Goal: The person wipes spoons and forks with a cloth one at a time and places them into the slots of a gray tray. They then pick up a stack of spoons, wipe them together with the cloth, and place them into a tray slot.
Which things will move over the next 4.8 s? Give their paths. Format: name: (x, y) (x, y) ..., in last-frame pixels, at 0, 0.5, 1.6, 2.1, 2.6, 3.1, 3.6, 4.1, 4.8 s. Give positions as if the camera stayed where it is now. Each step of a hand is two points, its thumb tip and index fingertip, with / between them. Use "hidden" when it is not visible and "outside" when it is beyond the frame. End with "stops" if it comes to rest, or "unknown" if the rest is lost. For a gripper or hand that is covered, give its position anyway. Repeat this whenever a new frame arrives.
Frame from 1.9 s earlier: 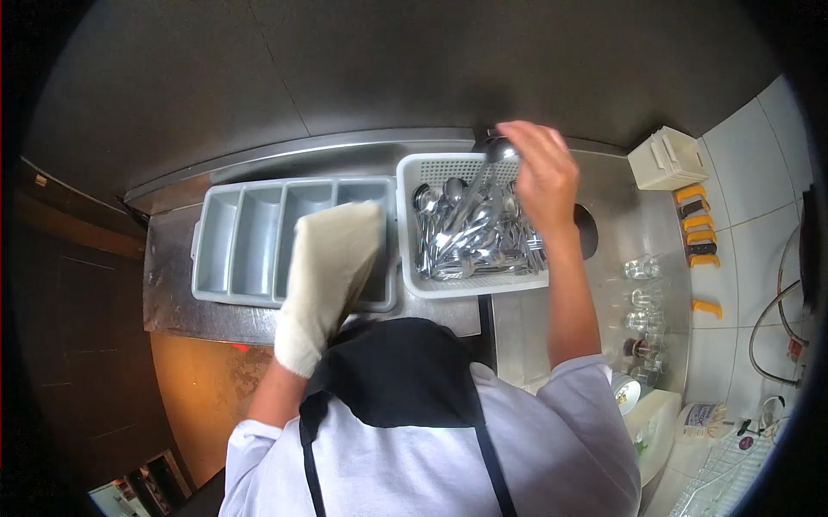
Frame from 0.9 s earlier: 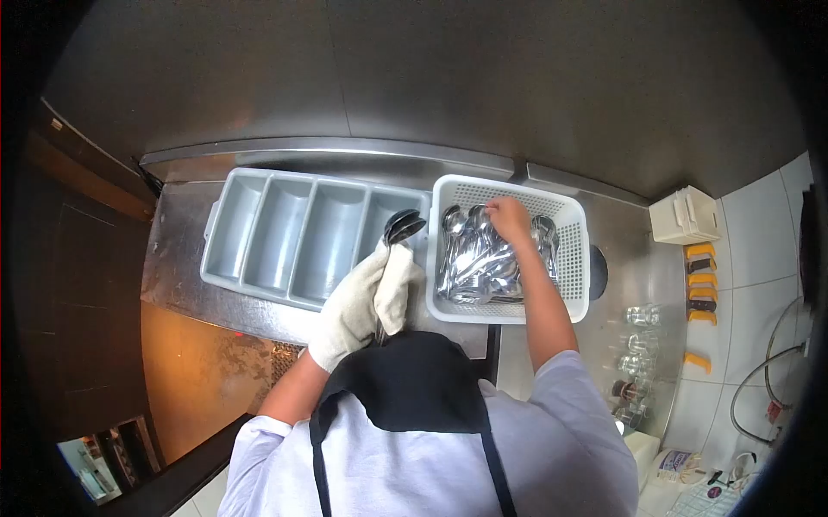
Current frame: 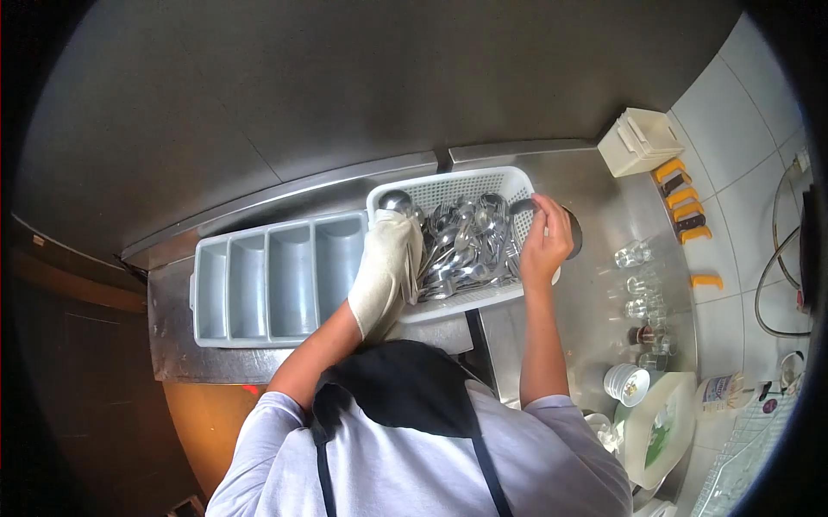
cream cloth: (386, 271) (373, 268) (343, 322) (313, 338) (290, 351) (296, 342) (333, 319) (309, 338) (311, 329)
stack of steel ladle spoons: (395, 209) (380, 203) (356, 265) (283, 277) (275, 289) (290, 287) (323, 270) (293, 279) (297, 275)
steel ladle spoon: (515, 215) (490, 231) (356, 300) hidden hidden hidden hidden hidden hidden
left hand: (403, 224)/(407, 231) (388, 237)/(384, 237) (346, 276)/(371, 282) (278, 289)/(303, 286) (272, 307)/(301, 291) (281, 289)/(311, 275) (311, 270)/(341, 261) (288, 294)/(319, 289) (293, 285)/(324, 280)
right hand: (541, 210)/(539, 196) (514, 226)/(508, 213) (370, 247)/(361, 234) (303, 240)/(303, 218) (398, 221)/(391, 217) (448, 176)/(439, 165) (329, 246)/(324, 228) (495, 199)/(500, 197) (502, 192)/(507, 188)

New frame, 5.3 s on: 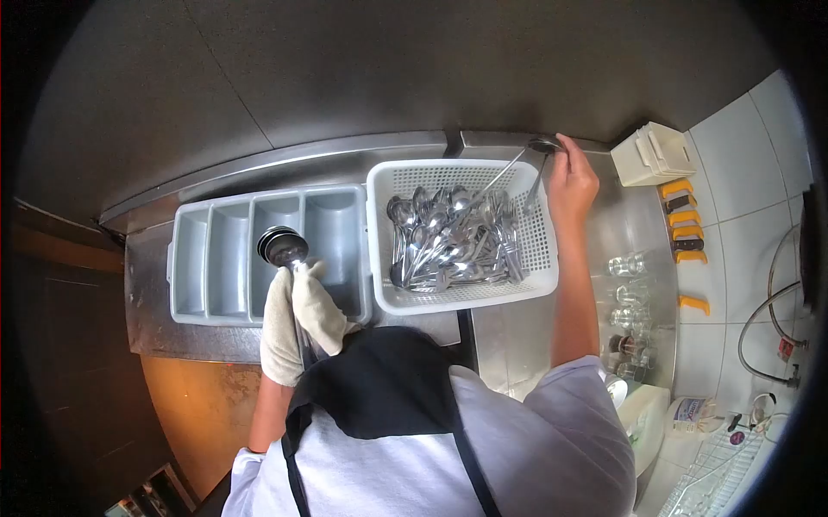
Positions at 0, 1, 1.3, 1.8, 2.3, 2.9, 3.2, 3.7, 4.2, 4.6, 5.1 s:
cream cloth: (298, 321) (327, 289) (317, 307) (213, 373) (198, 461) (199, 425) (181, 360) (172, 336) (170, 348) (180, 350) (168, 370)
stack of steel ladle spoons: (286, 258) (350, 241) (321, 257) (141, 326) hidden (79, 413) (134, 336) (156, 292) (147, 310) (171, 326) (145, 331)
steel ladle spoon: hidden hidden hidden hidden hidden hidden hidden (140, 302) (155, 323) (151, 283) (144, 299)
left hand: (283, 272)/(317, 267) (336, 224)/(373, 222) (317, 248)/(339, 240) (174, 350)/(166, 315) (165, 482)/(158, 469) (103, 398)/(113, 395) (138, 347)/(150, 347) (170, 309)/(180, 299) (152, 335)/(159, 336) (173, 342)/(161, 321) (150, 343)/(146, 332)
right hand: (560, 153)/(562, 137) (355, 190)/(347, 168) (314, 222)/(313, 193) (275, 391)/(271, 375) (314, 364)/(312, 359) (314, 317)/(294, 327) (171, 326)/(165, 312) (174, 289)/(174, 276) (180, 274)/(181, 258) (157, 284)/(159, 275) (163, 308)/(162, 315)

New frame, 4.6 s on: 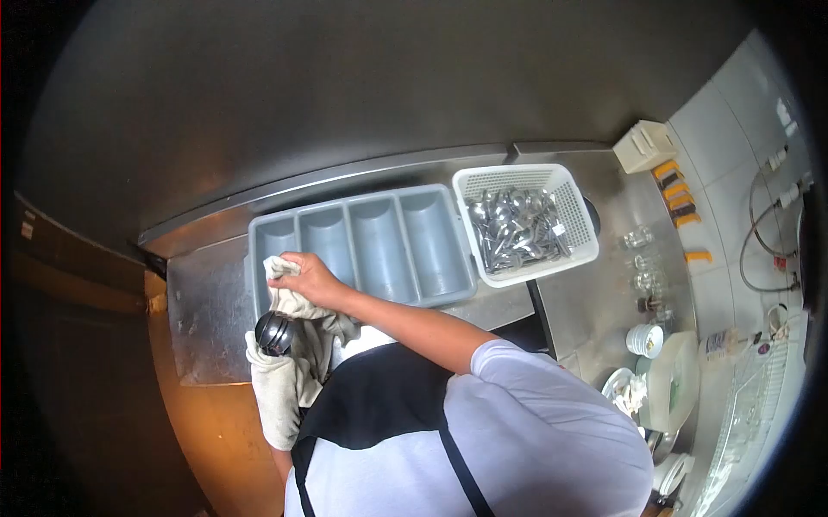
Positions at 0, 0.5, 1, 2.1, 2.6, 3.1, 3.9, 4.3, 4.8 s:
cream cloth: (295, 355) (279, 382) (277, 362) (263, 344) (275, 354) (281, 357) (286, 363) (262, 359) (277, 341)
stack of steel ladle spoons: (274, 333) (255, 338) (248, 341) (237, 323) (256, 325) (277, 338) (260, 339) (191, 363) (234, 332)
steel ladle spoon: (282, 274) (251, 302) (250, 282) hidden (200, 311) (200, 311) (200, 311) hidden hidden
steel ladle spoon: hidden hidden hidden hidden (259, 358) (257, 329) (258, 292) (213, 305) (213, 305)
left hand: (279, 351)/(259, 331) (266, 348)/(252, 340) (247, 351)/(263, 343) (234, 334)/(249, 319) (277, 352)/(281, 360) (288, 368)/(268, 349) (275, 355)/(278, 356) (197, 367)/(210, 374) (245, 345)/(254, 352)
right hand: (272, 283)/(270, 274) (262, 316)/(257, 325) (270, 287)/(259, 302) (252, 334)/(244, 306) (246, 331)/(237, 312) (277, 305)/(276, 294) (266, 317)/(265, 322) (309, 281)/(288, 272) (291, 323)/(280, 293)

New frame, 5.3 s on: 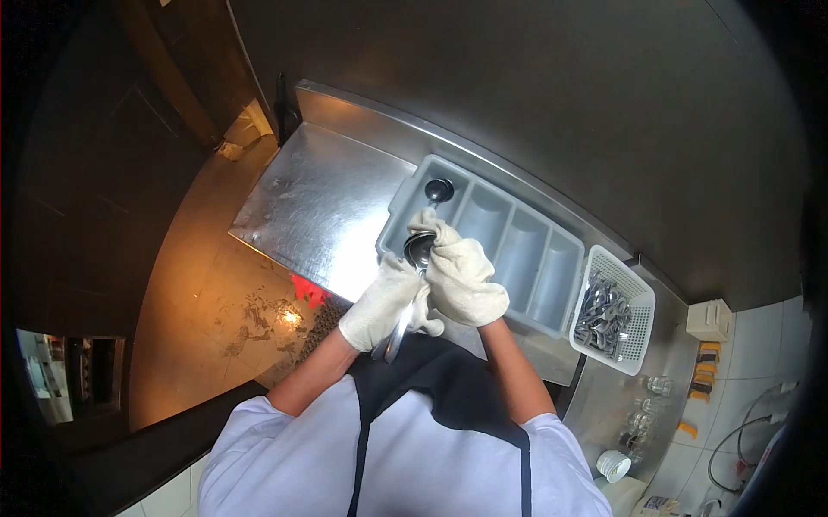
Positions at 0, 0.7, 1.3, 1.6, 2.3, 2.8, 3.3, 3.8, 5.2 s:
cream cloth: (427, 287) (435, 293) (426, 298) (412, 300) (419, 288) (426, 287) (397, 302) (411, 291) (397, 258)
stack of steel ladle spoons: (418, 253) (407, 250) (439, 282) (409, 254) (387, 247) (423, 275) (404, 264) (390, 250) (371, 216)
steel ladle spoon: hidden (433, 291) (464, 244) (436, 227) (445, 196) (445, 196) (445, 196) (445, 196) hidden
steel ladle spoon: hidden hidden hidden hidden (408, 270) (407, 245) (406, 222) (439, 208) (413, 230)
left hand: (425, 294)/(422, 288) (395, 293)/(381, 281) (438, 297)/(423, 285) (404, 279)/(401, 271) (394, 287)/(384, 281) (413, 317)/(409, 290) (395, 294)/(386, 284) (389, 288)/(385, 285) (376, 244)/(376, 258)
right hand: (428, 262)/(426, 240) (445, 273)/(450, 262) (457, 241)/(455, 245) (401, 278)/(403, 276) (423, 246)/(424, 242) (441, 228)/(437, 233) (397, 259)/(393, 259) (422, 245)/(418, 258) (431, 183)/(434, 174)

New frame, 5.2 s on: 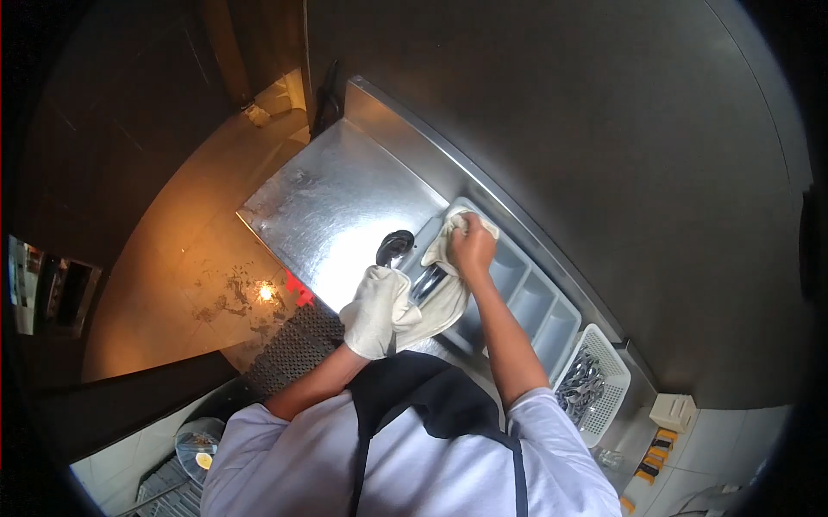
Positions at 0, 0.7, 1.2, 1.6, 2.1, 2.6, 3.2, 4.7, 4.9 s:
cream cloth: (408, 297) (454, 313) (501, 341) (477, 353) (460, 365) (431, 356) (434, 350) (429, 338) (379, 353)
stack of steel ladle spoons: (395, 249) (386, 232) (437, 244) (509, 328) hidden hidden hidden hidden hidden
steel ladle spoon: (431, 274) (469, 259) (469, 259) (469, 259) (469, 259) (469, 259) hidden hidden hidden
steel ladle spoon: hidden hidden hidden hidden (521, 320) (477, 287) (481, 274) hidden hidden
steel ladle spoon: hidden hidden hidden hidden (489, 366) (453, 318) (443, 328) (461, 261) (458, 260)
left hand: (392, 280)/(388, 294) (387, 262)/(412, 272) (439, 275)/(458, 294) (483, 348)/(480, 351) (463, 385)/(463, 371) (438, 341)/(433, 338) (440, 342)/(445, 353) (417, 333)/(425, 349) (333, 304)/(349, 313)
right hand: (461, 229)/(466, 221) (580, 297)/(565, 281) (600, 364)/(593, 335) (505, 336)/(508, 310) (524, 321)/(529, 305) (463, 312)/(456, 312) (444, 330)/(441, 315) (465, 280)/(455, 279) (442, 349)/(439, 343)

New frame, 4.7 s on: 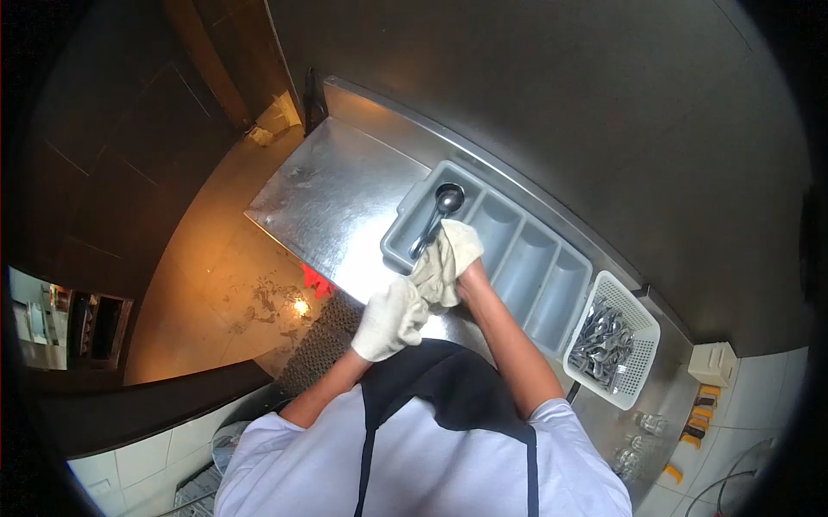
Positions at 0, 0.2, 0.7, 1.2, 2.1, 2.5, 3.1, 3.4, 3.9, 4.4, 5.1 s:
cream cloth: (417, 290) (369, 308) (268, 289) (236, 300) (276, 280) (358, 240) (429, 293) (439, 338) (448, 423) (508, 331) (576, 327)
steel table spoon: hidden hidden hidden hidden hidden hidden hidden hidden hidden (602, 328) (654, 325)
left hand: (399, 281)/(411, 298) (318, 261)/(335, 270) (211, 255)/(232, 253) (214, 265)/(231, 272) (254, 234)/(263, 252) (373, 195)/(387, 205) (452, 266)/(446, 236) (458, 292)/(443, 260) (483, 361)/(465, 332) (515, 326)/(510, 307) (597, 299)/(598, 303)
right hand: (448, 231)/(440, 233) (434, 302)/(432, 298) (418, 228)/(414, 228) (407, 233)/(410, 226) (483, 257)/(491, 248) (617, 450)/(619, 453) (619, 416)/(620, 414) (598, 344)/(604, 334) (633, 337)/(638, 332) (604, 333)/(605, 326) (675, 314)/(678, 312)

